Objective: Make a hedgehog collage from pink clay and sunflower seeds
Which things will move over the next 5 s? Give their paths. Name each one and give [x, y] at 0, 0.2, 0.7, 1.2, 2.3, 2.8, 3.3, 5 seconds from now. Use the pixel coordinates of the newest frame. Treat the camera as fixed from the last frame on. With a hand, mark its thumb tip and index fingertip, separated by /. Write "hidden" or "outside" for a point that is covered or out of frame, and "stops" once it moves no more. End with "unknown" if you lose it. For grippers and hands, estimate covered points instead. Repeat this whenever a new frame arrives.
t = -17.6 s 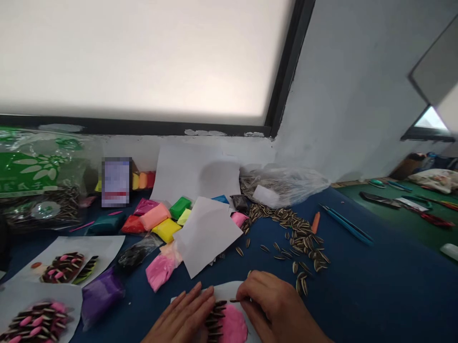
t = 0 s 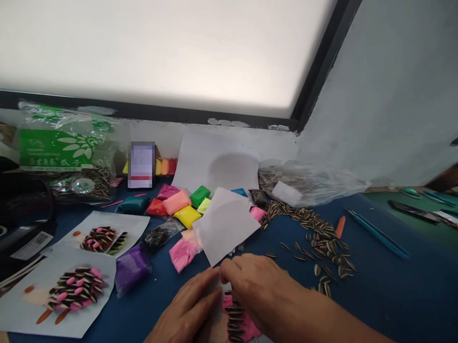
left hand: [212, 321]/[229, 288] [214, 319]/[233, 289] outside/[240, 287] [231, 342]/[246, 287] unknown
right hand: [254, 307]/[232, 300] [253, 317]/[231, 303] [253, 313]/[226, 298] [244, 309]/[226, 303] [243, 288]/[244, 301] [242, 296]/[242, 307] [241, 299]/[241, 308] [277, 263]/[274, 276]

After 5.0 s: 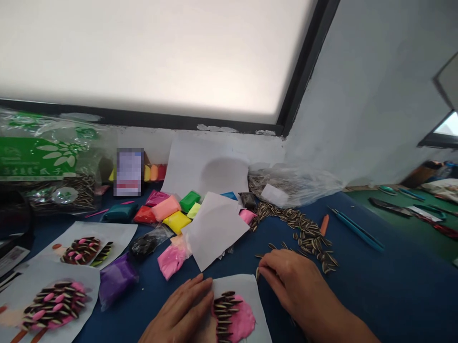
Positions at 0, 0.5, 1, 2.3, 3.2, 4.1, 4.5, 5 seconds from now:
striped sunflower seed: [258, 273] [256, 274] [255, 277] [241, 319] hidden hidden hidden hidden
right hand: [264, 263]/[262, 276] [267, 266]/[261, 273] [261, 276]/[257, 279] [248, 317]/[245, 329] [242, 316]/[237, 328] [244, 317]/[238, 327] [245, 320]/[238, 329] [267, 264]/[260, 265]

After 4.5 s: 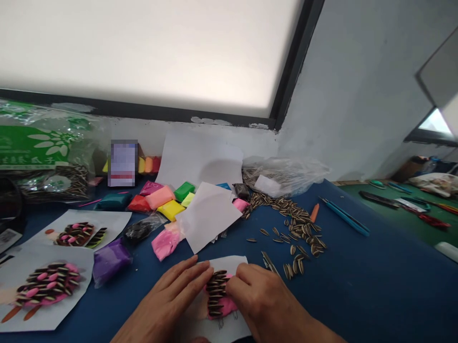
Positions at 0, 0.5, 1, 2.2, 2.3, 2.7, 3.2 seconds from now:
striped sunflower seed: [251, 240] [251, 241] hidden [234, 299] [233, 299] [230, 298] [228, 295]
left hand: [208, 339]/[220, 272] [208, 336]/[216, 268] [203, 330]/[212, 270] stops
right hand: [237, 295]/[231, 304] [259, 246]/[253, 248] [258, 242]/[251, 247] [237, 296]/[229, 306] [236, 296]/[233, 305] [238, 293]/[236, 306] [237, 290]/[233, 300]

